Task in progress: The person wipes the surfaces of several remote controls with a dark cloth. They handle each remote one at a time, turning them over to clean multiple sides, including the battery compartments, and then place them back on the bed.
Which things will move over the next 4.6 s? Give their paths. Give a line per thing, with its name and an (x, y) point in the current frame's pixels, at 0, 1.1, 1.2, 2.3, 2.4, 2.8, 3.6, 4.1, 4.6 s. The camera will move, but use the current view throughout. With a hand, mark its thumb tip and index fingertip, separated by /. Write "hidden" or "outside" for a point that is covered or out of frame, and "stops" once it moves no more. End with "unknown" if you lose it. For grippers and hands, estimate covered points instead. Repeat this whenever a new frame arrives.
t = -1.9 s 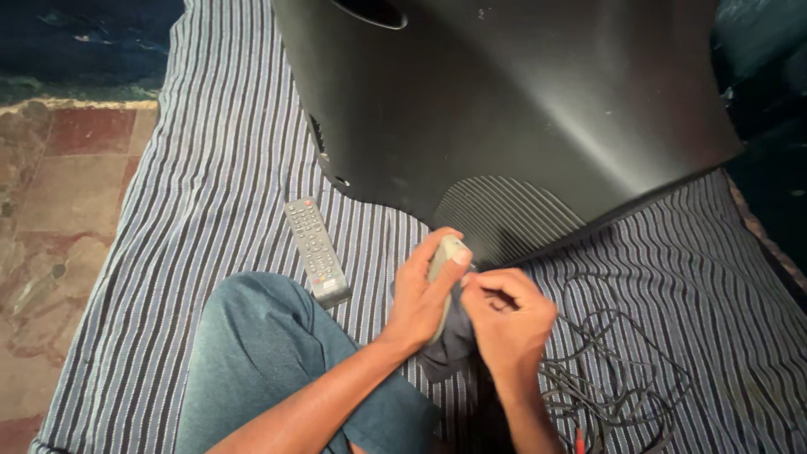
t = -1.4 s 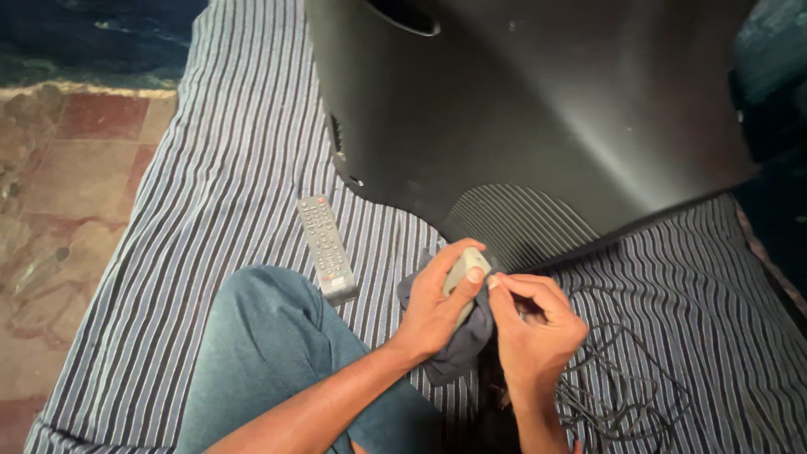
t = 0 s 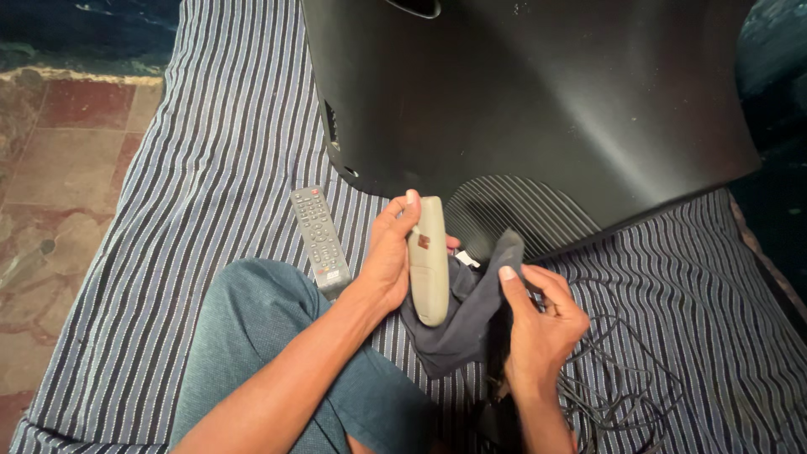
beige remote control: (427, 260) (439, 255) (441, 255) (464, 258) (473, 269) (456, 254) (402, 238) (413, 236) (426, 253)
dark gray cloth: (464, 315) (468, 298) (471, 301) (459, 322) (462, 322) (454, 319) (441, 314) stops
left hand: (414, 192)/(428, 204) (426, 209)/(468, 228) (426, 211)/(468, 232) (477, 256)/(473, 247) (484, 271)/(473, 255) (470, 248)/(462, 243) (379, 179)/(403, 202) (408, 186)/(404, 197) (429, 208)/(419, 203)
right hand: (504, 276)/(515, 265) (443, 297)/(449, 265) (437, 302)/(445, 261) (497, 285)/(493, 236) (501, 284)/(496, 234) (482, 279)/(490, 232) (451, 312)/(429, 275) (450, 299)/(445, 261) (442, 290)/(448, 275)

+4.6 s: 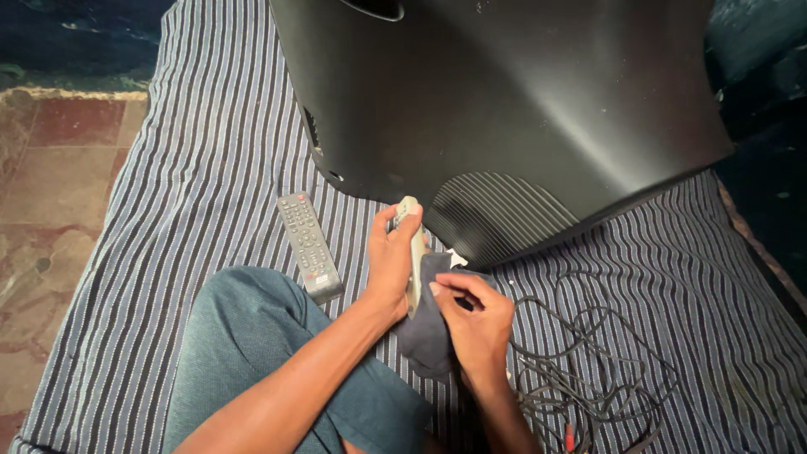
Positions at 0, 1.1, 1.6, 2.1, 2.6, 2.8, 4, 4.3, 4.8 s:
beige remote control: (414, 255) (399, 250) (399, 253) (404, 245) (414, 245) (414, 244) (448, 251) stops
dark gray cloth: (429, 318) (431, 313) (428, 316) (431, 320) (453, 301) (450, 297) (431, 322) (439, 317) (442, 318)
left hand: (414, 210)/(405, 205) (377, 204)/(392, 224) (376, 210)/(406, 218) (379, 194)/(416, 187) (394, 190)/(432, 177) (394, 193)/(431, 179) (460, 243)/(463, 194) (469, 270)/(470, 207) (451, 259)/(463, 211)
right hand: (430, 291)/(435, 275) (412, 303)/(423, 273) (428, 288)/(430, 272) (422, 291)/(428, 270) (423, 297)/(437, 263) (417, 298)/(429, 254) (468, 277)/(472, 232) (479, 278)/(489, 226) (478, 282)/(479, 233)

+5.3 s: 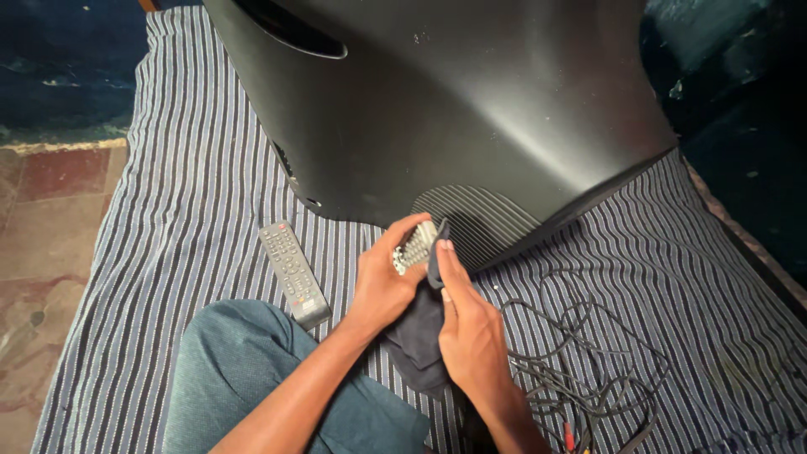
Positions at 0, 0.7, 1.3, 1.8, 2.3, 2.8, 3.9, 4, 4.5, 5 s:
beige remote control: (412, 251) (414, 256) (405, 250) (415, 278) (422, 264) (331, 237) (351, 240) stops
dark gray remote control: (294, 272) (294, 272) (294, 272) (294, 272) (294, 272) hidden (299, 259) (314, 258) (370, 272) (415, 314)
dark gray cloth: (421, 328) (419, 330) (418, 327) (422, 332) (424, 329) (407, 330) (426, 325) (437, 323) (454, 334) (466, 270)
left hand: (427, 263)/(424, 217) (433, 271)/(430, 223) (424, 262)/(415, 216) (437, 255)/(440, 221) (433, 256)/(435, 233) (287, 227)/(277, 228) (318, 244)/(299, 219) (323, 238)/(316, 219) (344, 217)/(397, 236) (420, 257)/(440, 287)
right hand: (446, 293)/(445, 243) (448, 292)/(448, 241) (432, 294)/(442, 245) (446, 283)/(455, 260) (450, 282)/(459, 269) (402, 311)/(408, 299) (454, 290)/(450, 281) (488, 273)/(476, 266) (485, 285)/(479, 287) (445, 290)/(439, 301)

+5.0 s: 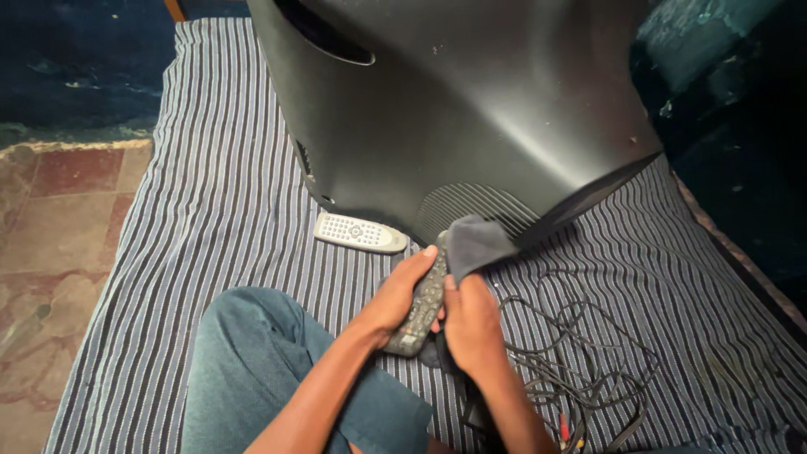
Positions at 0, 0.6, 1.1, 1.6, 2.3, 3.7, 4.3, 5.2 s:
dark gray remote control: (425, 299) (452, 268) (441, 257) (444, 270) (463, 269) (501, 267) (492, 266) (448, 276)
dark gray cloth: (472, 262) (471, 289) (468, 286) (477, 291) (481, 283) (490, 308) (491, 287) (469, 276)
left hand: (430, 248)/(447, 277) (451, 266)/(453, 264) (455, 267)/(426, 228) (465, 290)/(452, 241) (463, 281)/(455, 239) (454, 297)/(451, 240) (451, 289)/(455, 245) (425, 300)/(429, 254)
right hand: (452, 280)/(446, 292) (473, 273)/(474, 277) (466, 300)/(464, 295) (497, 295)/(499, 293) (467, 294)/(478, 282) (549, 259)/(539, 266) (492, 286)/(509, 263) (459, 302)/(455, 291)

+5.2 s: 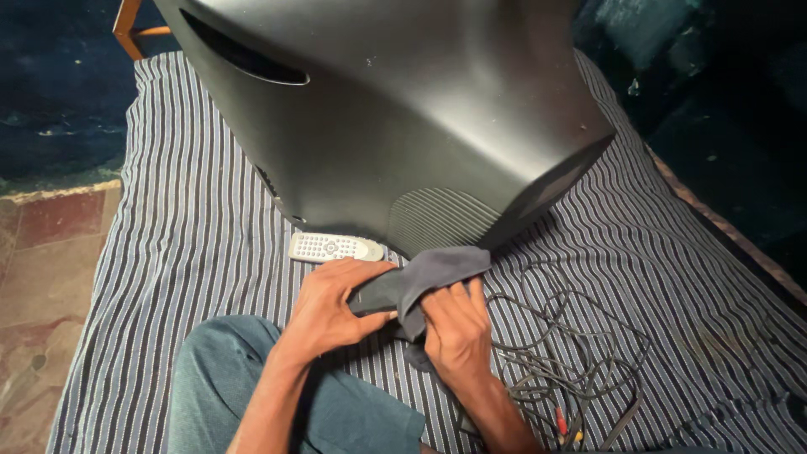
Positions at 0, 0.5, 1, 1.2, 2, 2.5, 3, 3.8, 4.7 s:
dark gray remote control: (398, 290) (405, 287) (393, 305) (402, 301) (384, 277) (385, 297) (416, 304) (413, 330) (412, 312)
dark gray cloth: (435, 284) (441, 294) (416, 299) (429, 301) (421, 293) (413, 309) (436, 339) (441, 323) (427, 339)
left hand: (392, 314)/(391, 266) (382, 317)/(383, 266) (393, 325)/(383, 297) (391, 329)/(387, 280) (393, 283)/(385, 238) (413, 302)/(405, 252) (422, 308)/(423, 247) (400, 291)/(433, 256) (419, 295)/(416, 247)
right hand: (427, 311)/(423, 300) (447, 301)/(454, 282) (410, 324)/(414, 269) (414, 327)/(431, 270) (409, 309)/(413, 272) (420, 301)/(421, 272) (439, 295)/(438, 276) (429, 291)/(436, 270) (423, 291)/(422, 271)

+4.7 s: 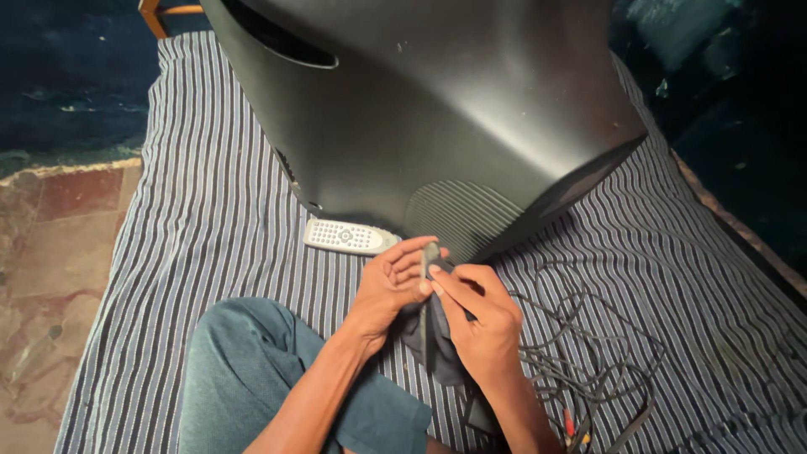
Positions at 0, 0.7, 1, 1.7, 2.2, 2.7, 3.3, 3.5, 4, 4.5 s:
dark gray remote control: (427, 306) (421, 304) (438, 317) (418, 312) (417, 309) (393, 292) (406, 313) (404, 313) (405, 305) (385, 295)
dark gray cloth: (443, 334) (447, 336) (459, 330) (442, 341) (438, 337) (428, 329) (429, 346) stops
black battery cover: hidden hidden hidden (421, 274) (419, 272) (388, 258) (416, 280) (414, 280) (423, 296) (433, 282)
left hand: (435, 290)/(432, 241) (433, 273)/(430, 231) (443, 272)/(449, 245) (400, 250)/(442, 243) (396, 250)/(441, 243) (359, 235)/(411, 219) (404, 255)/(447, 254) (402, 257)/(445, 255) (392, 247)/(436, 242) (359, 232)/(411, 223)
right hand: (440, 286)/(439, 266) (446, 286)/(445, 261) (469, 272)/(472, 247) (430, 296)/(427, 274) (432, 296)/(428, 271) (414, 315)/(406, 297) (418, 306)/(435, 261) (416, 306)/(435, 259) (423, 311)/(447, 284) (454, 289)/(460, 275)

